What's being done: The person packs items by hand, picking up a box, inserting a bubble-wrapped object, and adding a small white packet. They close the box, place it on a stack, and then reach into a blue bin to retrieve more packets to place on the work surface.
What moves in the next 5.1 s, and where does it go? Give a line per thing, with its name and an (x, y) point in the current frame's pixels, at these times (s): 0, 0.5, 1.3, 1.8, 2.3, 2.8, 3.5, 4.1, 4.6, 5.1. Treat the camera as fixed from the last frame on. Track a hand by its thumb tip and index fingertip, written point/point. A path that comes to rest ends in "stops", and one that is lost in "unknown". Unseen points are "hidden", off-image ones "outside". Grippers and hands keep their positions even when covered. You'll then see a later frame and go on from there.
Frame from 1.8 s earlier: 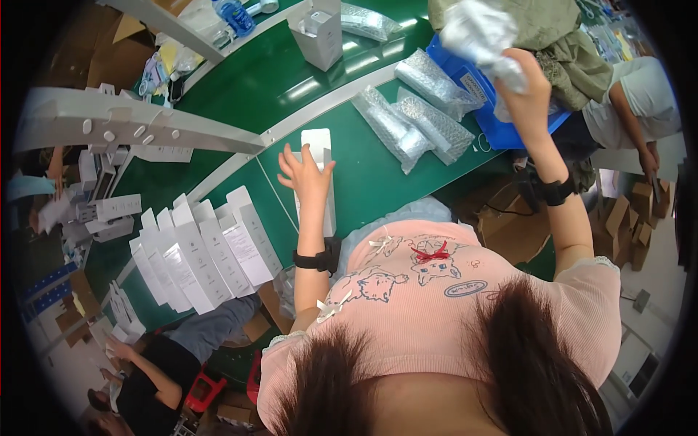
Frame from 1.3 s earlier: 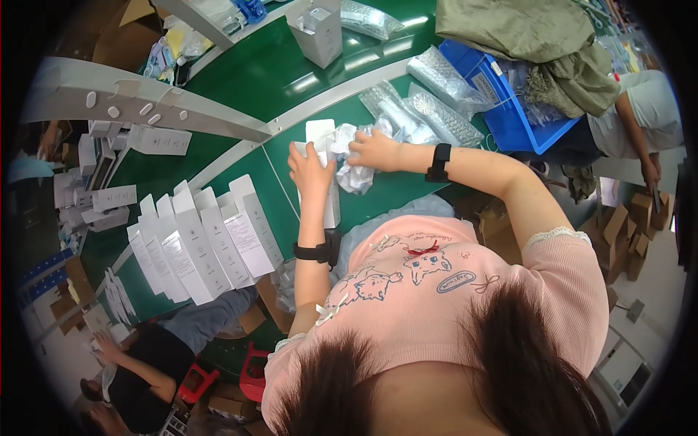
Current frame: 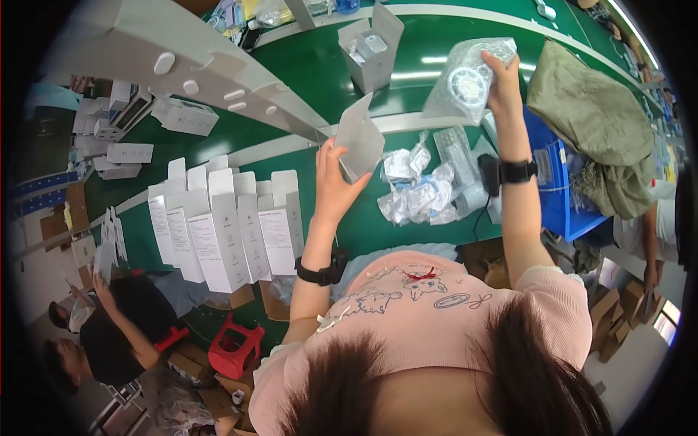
white carton: (358, 142) (342, 196) (324, 207) (318, 211) (310, 218) (312, 213) (317, 207) (348, 48) (252, 122) (252, 122)
white carton: (281, 229) (281, 229) (281, 229) (281, 229) (281, 229) (281, 229) (290, 216) (323, 218) (336, 169) (338, 168)
bubble-wrapped item: (469, 82) (344, 244) (300, 297) (283, 302) (267, 297) hidden hidden hidden hidden hidden
bubble-wrapped item: hidden hidden hidden hidden (441, 42) (441, 42) (441, 42) (441, 42) (423, 50) (346, 124)
small white packet: hidden hidden hidden hidden (341, 216) (287, 264) (313, 230) (349, 52) (335, 68) (335, 68)
left hand: (366, 175)/(342, 147) (369, 200)/(331, 197) (334, 229)/(304, 215) (324, 234)/(311, 222) (311, 228)/(302, 220) (306, 217)/(299, 211) (284, 229)/(264, 210) (313, 205)/(287, 175) (331, 192)/(310, 149) (344, 181)/(308, 166)
right hand: (472, 55)/(485, 39) (352, 179)/(352, 158) (429, 176)/(416, 168) (349, 211)/(323, 209) (357, 182)/(344, 173) (313, 243)/(297, 241) (337, 226)/(329, 180) (375, 78)/(382, 25) (418, 42)/(432, 17) (363, 118)/(394, 83)

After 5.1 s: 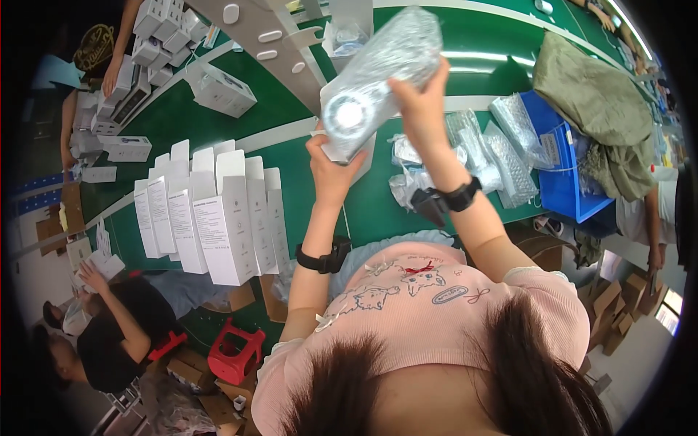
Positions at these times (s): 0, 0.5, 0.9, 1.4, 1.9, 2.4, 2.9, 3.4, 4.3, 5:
white carton: (351, 150) (342, 159) (333, 178) (328, 176) (327, 175) (324, 153) outside (259, 108) stops
white carton: (226, 229) (226, 229) (226, 229) (226, 229) (226, 229) (222, 220) (345, 191) (352, 185) (352, 149) (348, 166)
bubble-wrapped item: (380, 82) (346, 160) (339, 179) hidden hidden hidden hidden hidden hidden hidden
bubble-wrapped item: hidden hidden hidden hidden hidden hidden (439, 22) (432, 37) (352, 122) (354, 185)
small white packet: (407, 150) (407, 150) (407, 144) (339, 190) (340, 170) (337, 166) (380, 28) (369, 30) hidden hidden
left hand: (366, 154)/(329, 138) (359, 184)/(318, 174) (341, 193)/(327, 185) (320, 178)/(311, 184) (319, 174)/(311, 180) (243, 225)/(202, 200) (359, 214)/(328, 167) (359, 182)/(342, 140) (379, 159)/(337, 148) (350, 197)/(340, 187)
right hand: (395, 78)/(423, 47) (388, 154)/(385, 128) (412, 153)/(409, 134) (350, 196)/(336, 192) (360, 205)/(352, 192) (350, 186)/(337, 119) (378, 40)/outside (421, 23)/(440, 5) (374, 137)/(374, 114) (399, 191)/(396, 181)

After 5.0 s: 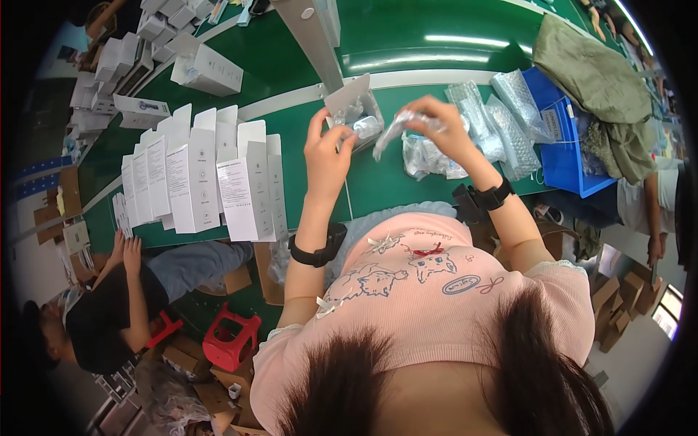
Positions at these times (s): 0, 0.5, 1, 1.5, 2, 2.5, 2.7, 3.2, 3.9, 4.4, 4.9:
white carton: (353, 114) (350, 116) (349, 112) (354, 105) (415, 5) outside stops
white carton: (244, 191) (244, 191) (244, 191) (244, 191) (312, 156) (336, 163) (349, 123) (376, 83) (365, 112) (359, 115) (352, 116)
bubble-wrapped item: (520, 106) (520, 106) (520, 106) (520, 106) (520, 106) (520, 106) (510, 84) (469, 43) (366, 118) (361, 122) hidden
small white packet: (401, 126) (362, 135) (349, 129) (361, 118) (418, 11) outside outside hidden hidden hidden hidden
small white packet: hidden hidden hidden hidden hidden hidden hidden hidden hidden (436, 136) (358, 135)
left hand: (356, 137)/(346, 125) (340, 120)/(333, 119) (338, 119)/(330, 119) (285, 139)/(255, 118) (331, 171)/(295, 124) (346, 141)/(325, 117) (362, 111)/(332, 79) (396, 105)/(366, 78) (382, 142)/(345, 125) (364, 140)/(355, 128) (343, 126)/(337, 125)
right hand: (406, 132)/(403, 123) (366, 143)/(358, 135) (358, 154)/(355, 135) (372, 139)/(361, 97) (413, 25)/outside (492, 60)/(500, 37) (507, 86)/(506, 60) (508, 22)/(530, 14) (404, 130)/(397, 104) (445, 140)/(444, 131) (375, 151)/(364, 142)

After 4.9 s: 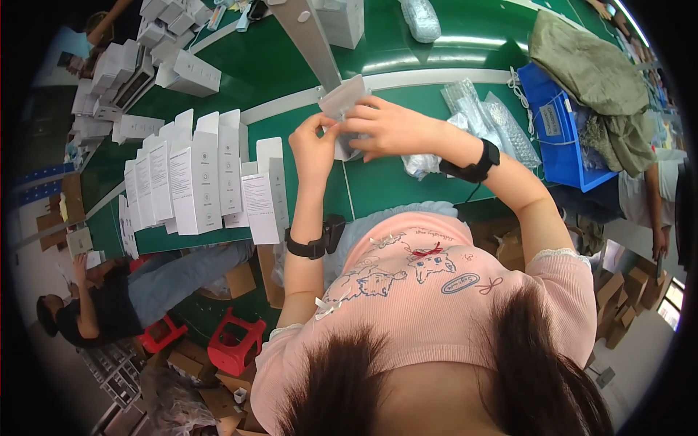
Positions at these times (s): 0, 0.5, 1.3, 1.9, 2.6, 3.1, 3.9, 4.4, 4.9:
white carton: (345, 118) (344, 86) outside (397, 13) stops
white carton: (264, 196) (263, 182) (306, 160) (338, 93) (357, 110) (369, 108) (357, 100) stops
bubble-wrapped item: (420, 19) (420, 19) (420, 19) (407, 23) (343, 64) (375, 116) hidden hidden hidden
small white packet: (351, 136) (354, 118) outside hidden hidden hidden hidden hidden hidden
small white packet: hidden hidden hidden hidden hidden (414, 149) (368, 133) (360, 132) (361, 117)
left hand: (337, 128)/(331, 127) (277, 168)/(261, 149) (315, 156)/(303, 124) (356, 130)/(330, 95) (392, 112)/(354, 90) (378, 133)/(341, 109) (349, 115)/(340, 112) (346, 115)/(338, 113) (342, 115)/(333, 110)
right hand: (369, 151)/(358, 143) (364, 134)/(369, 66) outside (402, 14)/outside (366, 91)/(366, 54) (410, 139)/(407, 125) (376, 133)/(366, 126) (376, 145)/(364, 135) (381, 158)/(371, 142)

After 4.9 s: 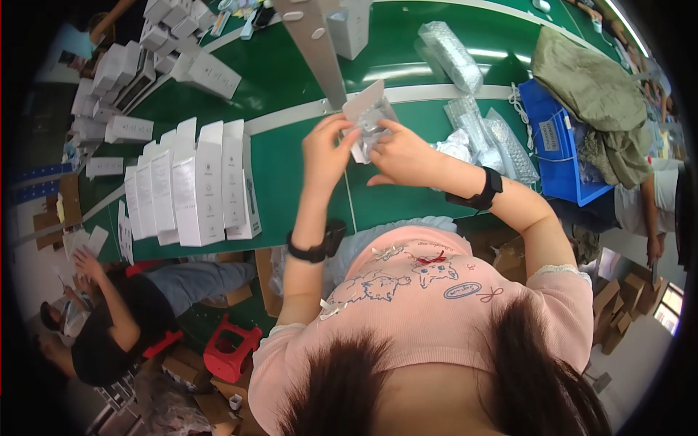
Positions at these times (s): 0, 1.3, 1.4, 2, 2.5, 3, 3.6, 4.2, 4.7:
white carton: (369, 120) outside stops
white carton: (205, 187) (357, 173) (355, 169) (391, 122) (393, 128) (390, 128) (382, 127) (387, 125) (418, 2)
white carton: (234, 178) (234, 178) (234, 178) (234, 178) (234, 178) (234, 178) (234, 178) (234, 178) (335, 172)
bubble-wrapped item: (450, 57) (416, 29) (417, 33) (456, 53) (432, 131) (420, 144) hidden hidden hidden
small white packet: (371, 133) outside outside hidden hidden hidden hidden hidden hidden
small white packet: hidden hidden hidden hidden hidden (452, 165) (400, 146) (392, 139) outside
left hand: (357, 134)/(348, 128) (359, 162)/(350, 132) (359, 158)/(348, 133) (411, 128)/(382, 104) (408, 158)/(377, 135) (396, 158)/(389, 143) (379, 134)/(371, 131) (238, 165)/(204, 147) (345, 197)/(318, 153)
right hand: (391, 176)/(382, 161) (412, 47)/(411, 18) (413, 51)/(411, 20) (463, 51)/(486, 51) (447, 135)/(449, 110) (459, 148)/(457, 139) (418, 143)/(414, 139) (394, 150)/(409, 86) (412, 1)/outside

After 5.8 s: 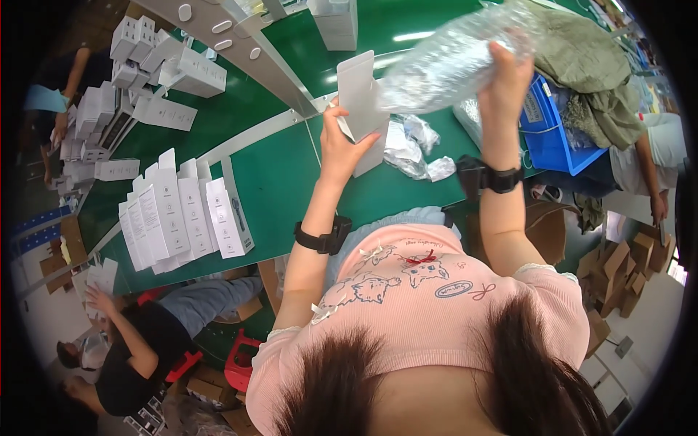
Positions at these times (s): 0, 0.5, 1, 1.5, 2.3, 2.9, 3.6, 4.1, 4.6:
white carton: (361, 114) (356, 138) (353, 155) (342, 150) (342, 136) outside (328, 27) stops
white carton: (228, 215) (228, 215) (228, 215) (228, 215) (224, 200) (301, 193) (343, 111) (353, 139) (358, 156)
bubble-wrapped item: (453, 63) (361, 152) (356, 162) hidden hidden hidden hidden hidden hidden
bubble-wrapped item: (470, 120) (470, 120) (470, 120) (470, 120) (470, 120) (470, 120) (474, 111) (428, 91) (388, 112)
small white packet: hidden hidden (411, 120) (341, 178) (355, 161) outside hidden hidden hidden
left hand: (379, 136)/(347, 112) (377, 165)/(338, 152) (351, 174)/(342, 165) (339, 158)/(330, 156) (240, 203)/(206, 193) (302, 179)/(270, 160) (348, 144)/(314, 113) (368, 190)/(341, 153) (371, 163)/(336, 134)
right hand: (493, 45)/(507, 27) (370, 154)/(361, 137) (413, 127)/(415, 116) (358, 188)/(345, 182) (363, 160)/(358, 107) (367, 4)/outside (489, 131)/(501, 115) (478, 72)/(474, 45) (434, 93)/(432, 78)

